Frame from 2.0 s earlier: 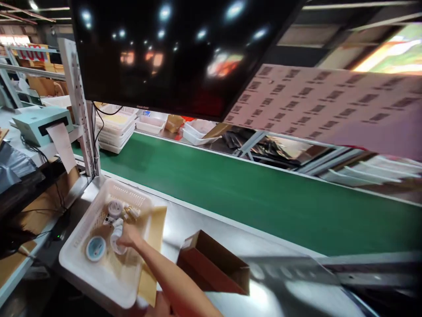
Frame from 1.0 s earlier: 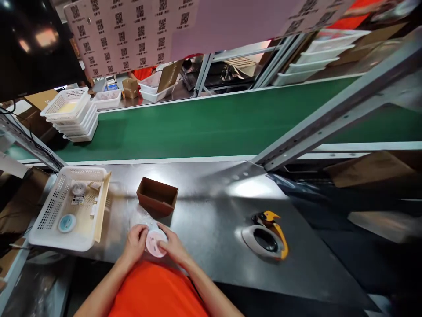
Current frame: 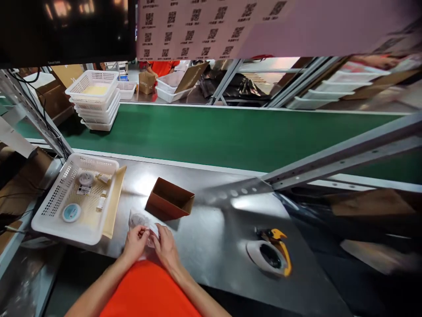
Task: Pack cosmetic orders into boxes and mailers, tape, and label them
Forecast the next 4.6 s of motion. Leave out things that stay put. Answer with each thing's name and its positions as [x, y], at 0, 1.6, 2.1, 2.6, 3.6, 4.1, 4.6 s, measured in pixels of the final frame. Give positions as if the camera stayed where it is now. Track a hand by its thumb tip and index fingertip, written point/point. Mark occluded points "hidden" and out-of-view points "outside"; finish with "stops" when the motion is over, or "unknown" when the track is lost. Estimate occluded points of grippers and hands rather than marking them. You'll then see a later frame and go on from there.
stack of round white jars with pink label: [151, 230] [148, 230] [150, 231] [137, 240] [144, 228] [151, 237] [150, 244]
clear plastic bag: [142, 225] [151, 227] [149, 232] [137, 239] [145, 228] [152, 236] [151, 244]
left hand: [148, 231]/[150, 231] [136, 212]/[140, 218] [142, 233]/[142, 237] [132, 234]/[134, 232] unknown

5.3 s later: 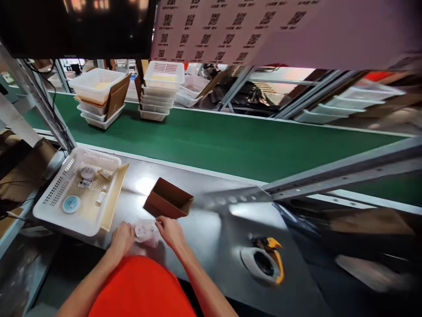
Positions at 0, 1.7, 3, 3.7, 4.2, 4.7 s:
clear plastic bag: [146, 233] [149, 233] [154, 227] [148, 234] [141, 242] [146, 231]
round white jars with blue label: [71, 204] hidden [145, 224] [144, 232] [98, 257] [166, 242]
white shipping label: [85, 183] [85, 183] hidden hidden [94, 179] [93, 175]
left hand: [132, 226]/[133, 234] [80, 200]/[81, 191] [147, 217]/[141, 205] [138, 225]/[142, 221] [91, 251]/[100, 234] [144, 232]/[140, 220]
right hand: [160, 223]/[157, 221] [152, 223]/[158, 215] [170, 229]/[166, 230] unknown

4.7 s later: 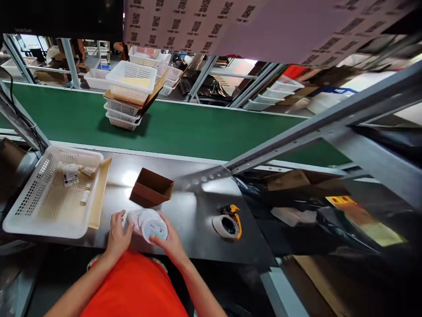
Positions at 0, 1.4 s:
clear plastic bag: [134, 221] [144, 219]
round white jars with blue label: [153, 227] [144, 219]
left hand: [132, 223]/[127, 212] [135, 213]/[137, 215]
right hand: [149, 235]/[153, 211] [146, 223]/[146, 210]

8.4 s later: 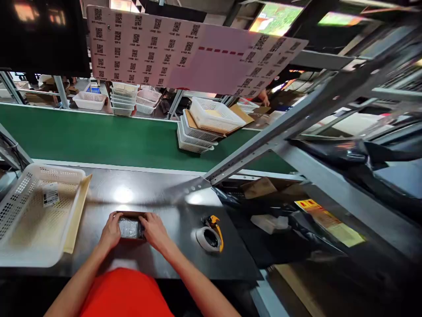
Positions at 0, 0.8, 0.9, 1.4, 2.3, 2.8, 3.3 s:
small brown cardboard box: [131, 226] [134, 224] [133, 224] [135, 225] [143, 231] [133, 226] [132, 228]
yellow tape dispenser with tape roll: [210, 235] [210, 235] [210, 235] [210, 235] [182, 235] [152, 235] [154, 239]
left hand: [116, 224]/[122, 214] [131, 227]/[129, 228] [136, 233]/[131, 231] [131, 227]/[133, 215] [132, 226]/[136, 224] [122, 222]/[126, 222] [130, 222]/[133, 229]
right hand: [147, 228]/[141, 221] [133, 246]/[136, 236] [135, 245]/[135, 233] [149, 224]/[151, 212] [188, 235]/[186, 221] [165, 243]/[149, 229] [162, 247]/[147, 233]

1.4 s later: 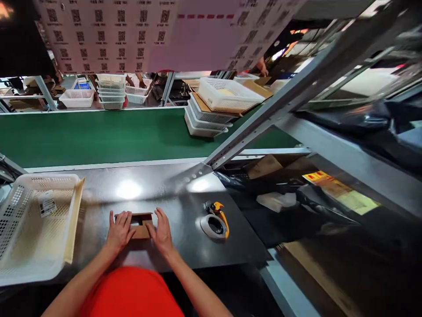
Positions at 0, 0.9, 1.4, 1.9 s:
small brown cardboard box: [135, 226] [144, 232] [133, 228] [132, 230]
yellow tape dispenser with tape roll: [215, 221] [186, 228] [155, 234] [157, 237]
left hand: [131, 229]/[133, 216] [132, 227]/[137, 224] [121, 226]/[126, 224] [130, 223]/[134, 230]
right hand: [150, 224]/[150, 211] [191, 229]/[189, 215] [167, 241]/[150, 229] [165, 246]/[147, 234]

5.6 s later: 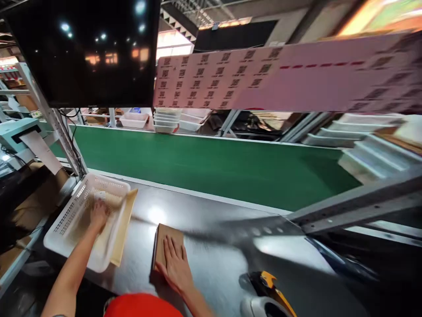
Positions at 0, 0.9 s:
white shipping label: [100, 197] [155, 279]
left hand: [109, 207]/[107, 204] [151, 288]/[152, 290]
right hand: [157, 257]/[162, 238] [165, 265]/[157, 260]

